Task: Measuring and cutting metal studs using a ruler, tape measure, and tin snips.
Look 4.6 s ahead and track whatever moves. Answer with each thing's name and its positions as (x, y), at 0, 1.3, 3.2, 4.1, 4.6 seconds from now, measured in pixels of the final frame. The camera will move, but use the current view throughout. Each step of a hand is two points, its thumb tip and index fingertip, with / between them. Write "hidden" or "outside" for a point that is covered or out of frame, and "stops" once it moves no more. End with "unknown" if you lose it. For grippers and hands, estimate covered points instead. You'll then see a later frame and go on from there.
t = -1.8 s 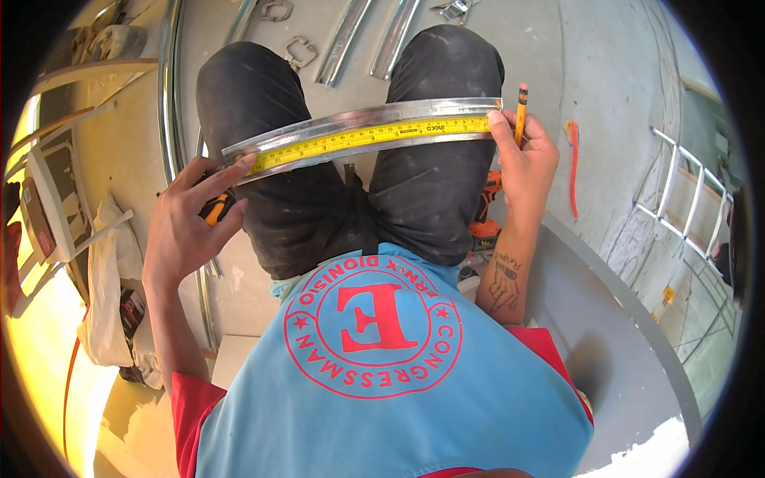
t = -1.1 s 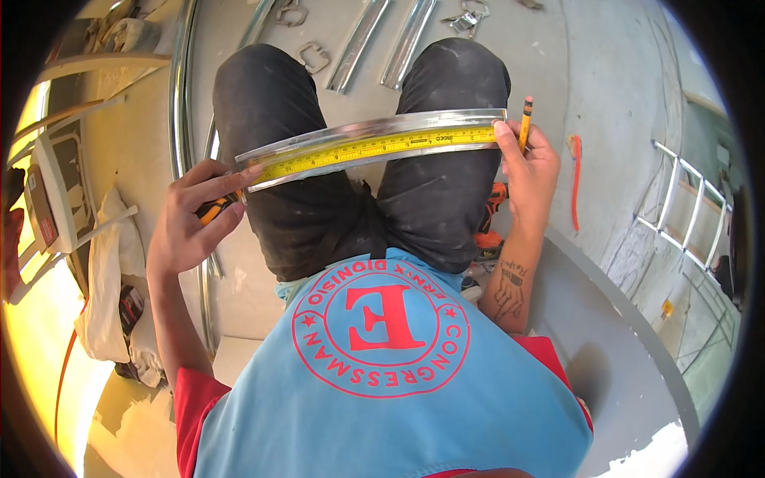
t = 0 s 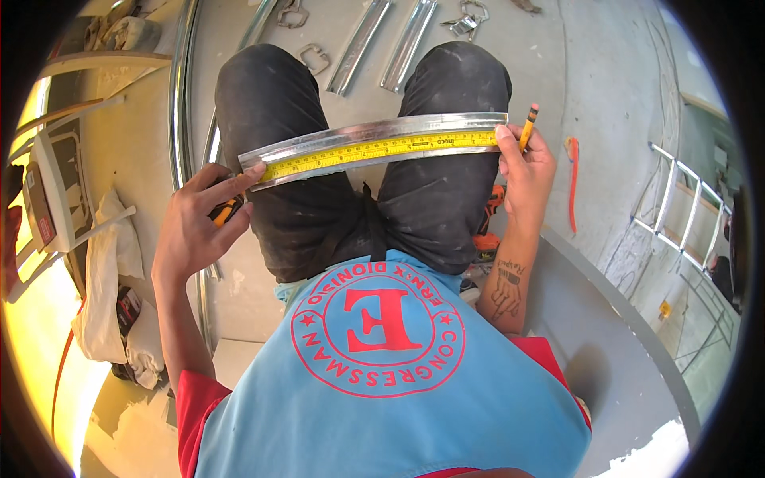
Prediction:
orange and black tape measure: (226, 210) (228, 213) (252, 189) (252, 190) (233, 214)
yellow pencil: (527, 131) (523, 131) hidden (506, 128) (506, 140)
left hand: (243, 205)/(259, 164) (242, 205)/(258, 165) (266, 196)/(274, 163) (264, 194)/(271, 162) (248, 215)/(261, 179)

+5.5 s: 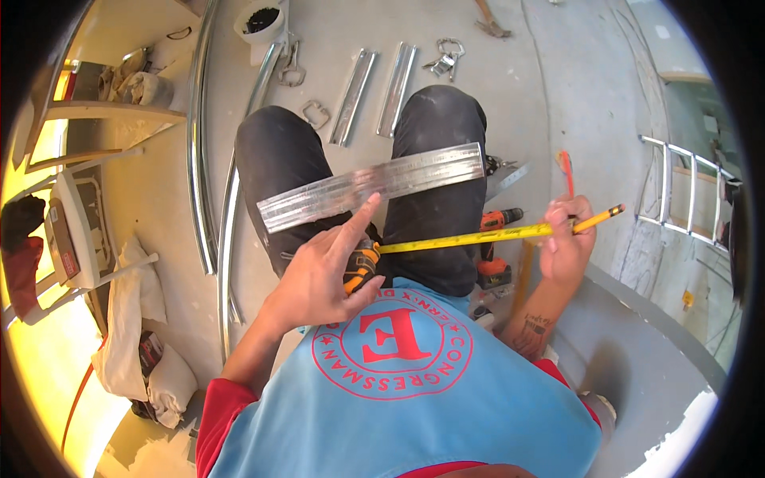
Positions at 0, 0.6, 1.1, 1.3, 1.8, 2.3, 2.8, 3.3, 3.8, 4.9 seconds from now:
orange and black tape measure: (361, 265) (472, 230) (498, 209) (507, 199) (462, 210) (386, 263) (309, 258) (236, 247) (228, 244) (236, 240)
yellow pencil: (594, 220) (513, 232) hidden hidden hidden (435, 240) (512, 189) (544, 157) (512, 160) (510, 158)
left hand: (373, 282)/(369, 190) (484, 245)/(461, 141) (503, 239)/(494, 151) (478, 222)/(467, 131) (415, 251)/(395, 166) (403, 294)/(388, 220) (320, 282)/(321, 224) (246, 259)/(246, 231) (235, 256)/(237, 229) (239, 253)/(263, 218)
right hand: (554, 208)/(564, 208) (529, 298)/(506, 172) (470, 280)/(494, 171) (510, 223)/(494, 163) (502, 225)/(454, 177) (407, 253)/(404, 214) (464, 197)/(468, 195) (514, 144)/(515, 154) (486, 148)/(495, 162) (483, 144)/(490, 157)

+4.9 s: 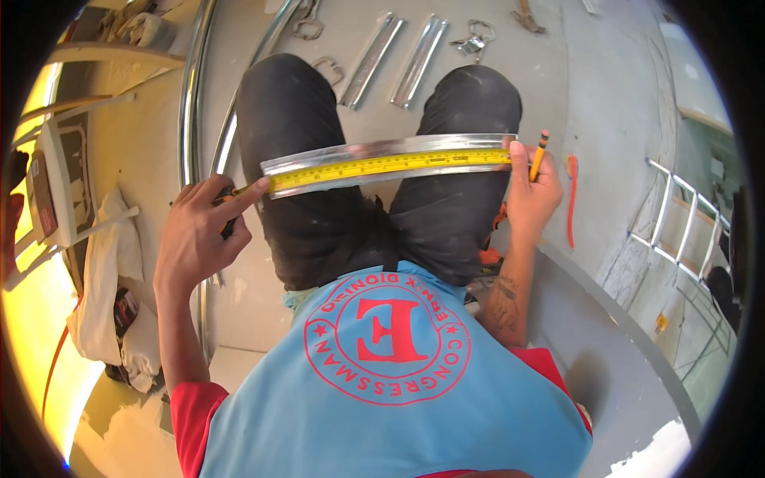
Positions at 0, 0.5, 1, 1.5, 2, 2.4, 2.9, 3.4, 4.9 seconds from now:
orange and black tape measure: (229, 203) (235, 203) (233, 203) (234, 203) (234, 207) (233, 207) (231, 205) (231, 205) (295, 286)
yellow pencil: (538, 159) (542, 155) (543, 155) (599, 218) (441, 184) (447, 182) (445, 179) (443, 179) (583, 214)
left hand: (230, 217)/(262, 181) (238, 223)/(281, 178) (238, 224)/(279, 176) (239, 222)/(281, 174) (238, 227)/(280, 176) (238, 227)/(278, 178) (238, 223)/(278, 177) (236, 224)/(278, 177) (280, 293)/(292, 239)
right hand: (514, 139)/(517, 153) (517, 137)/(518, 149) (519, 137)/(521, 151) (624, 201)/(594, 186) (413, 167)/(404, 149) (413, 160)/(404, 150) (410, 163)/(402, 156) (408, 163)/(400, 154) (590, 196)/(577, 188)

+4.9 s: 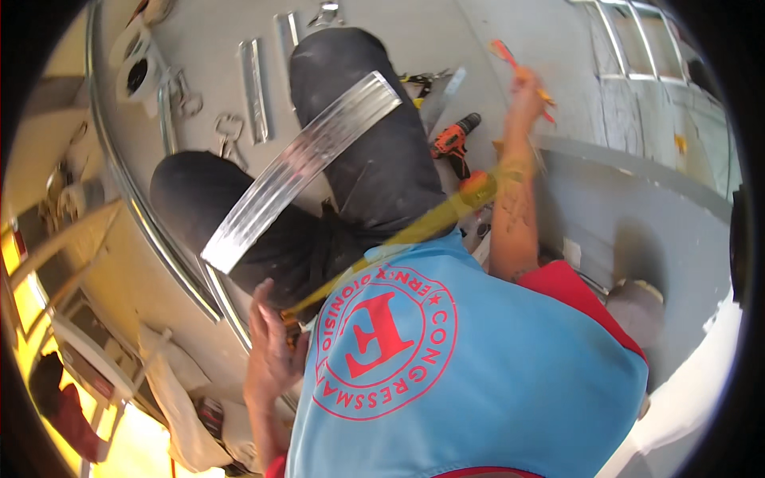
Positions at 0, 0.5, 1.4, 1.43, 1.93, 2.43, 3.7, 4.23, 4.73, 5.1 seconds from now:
orange and black tape measure: (288, 325) (295, 310) (307, 283) stops
yellow pencil: (538, 91) hidden hidden hidden (338, 137) (339, 79) (352, 101) (354, 102) (397, 69) (328, 141)
short metal stud piece: (299, 161) (299, 161) (299, 161) (299, 161) (296, 163) (285, 137) stops
steel try square: (442, 102) (442, 102) (326, 125) (293, 137) (111, 252) (214, 155) (264, 140) stops
left hand: (297, 332)/(263, 290) (333, 291)/(297, 234) (393, 280)/(318, 83) (335, 272)/(278, 88) (133, 261)/(87, 270) (240, 216)/(196, 180) (284, 209)/(268, 155) stops
right hand: (533, 70)/(516, 70) (411, 127)/(418, 115) (410, 241)/(393, 113) (371, 239)/(349, 116) (344, 150)/(306, 119) (350, 103)/(307, 89) (346, 112)/(303, 89) (347, 112)/(303, 88) (334, 89)/(305, 71) (296, 137)/(284, 120)

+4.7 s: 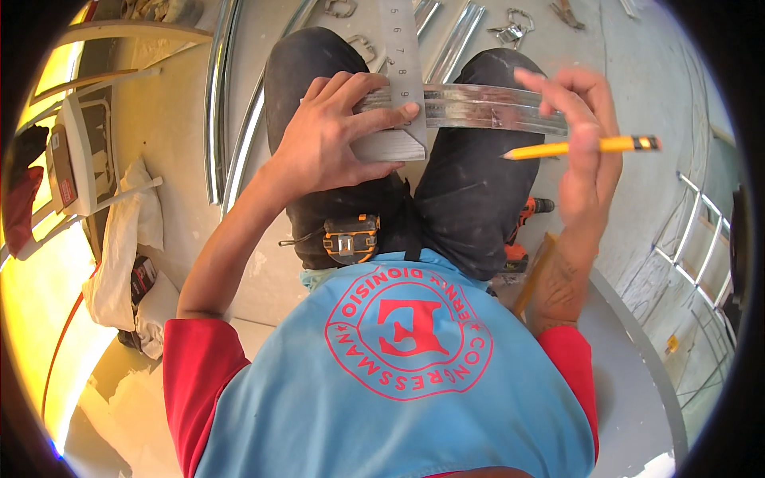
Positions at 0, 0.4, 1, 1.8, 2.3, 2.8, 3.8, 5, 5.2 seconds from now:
yellow pencil: (581, 147) (477, 142) (466, 142) (451, 179) (460, 199) (553, 191) (544, 203) (575, 216) (599, 223)
short metal stud piece: (433, 105) (429, 104) (428, 105) (429, 106) (435, 104) (436, 108) outside stops
short metal stud piece: (455, 44) (455, 44) (455, 44) (455, 44) (455, 44) (455, 44) (455, 44) (429, 98) (429, 107)
steel try square: (405, 87) (401, 87) (405, 87) (402, 86) (401, 79) (534, 172) (581, 173) (603, 159) (508, 139)
left hand: (381, 158)/(411, 108) (380, 158)/(409, 110) (378, 159)/(411, 108) (376, 160)/(410, 110) (379, 158)/(407, 108) (386, 155)/(398, 75) (441, 20)/outside (432, 71)/(436, 66) (354, 41)/(351, 42)
right hand: (525, 114)/(518, 81) (454, 115)/(457, 94) (442, 114)/(440, 94) (433, 144)/(433, 121) (432, 180)/(431, 172) (531, 185)/(514, 198) (531, 197)/(517, 193) (558, 205)/(544, 208) (579, 217)/(565, 227)

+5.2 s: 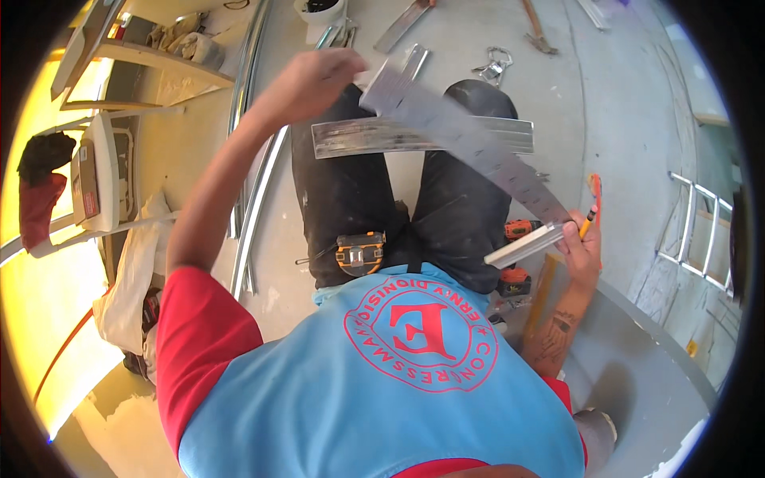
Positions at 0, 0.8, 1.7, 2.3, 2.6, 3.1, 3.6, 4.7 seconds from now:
orange and black tape measure: (360, 253) (348, 278) (379, 195) (291, 153) (296, 154) (344, 172) (369, 182) (366, 176)
yellow pencil: (587, 222) (486, 210) (565, 165) (579, 148) (578, 149) (554, 148) (581, 161) (531, 144)
steel try square: (496, 161) (431, 222) stops
left hand: (363, 84)/(361, 86) (347, 300)/(382, 258) (381, 214)/(404, 164) (283, 174)/(328, 128) (296, 173)/(343, 124) (352, 172)/(391, 143) (366, 177)/(402, 142) (364, 170)/(397, 137)
right hand: (567, 219)/(558, 233) (472, 216)/(488, 214) (538, 180)/(540, 169) (551, 141)/(549, 144) (550, 139)/(548, 143) (531, 138)/(529, 146) (596, 144)/(555, 134) (500, 131)/(492, 131)

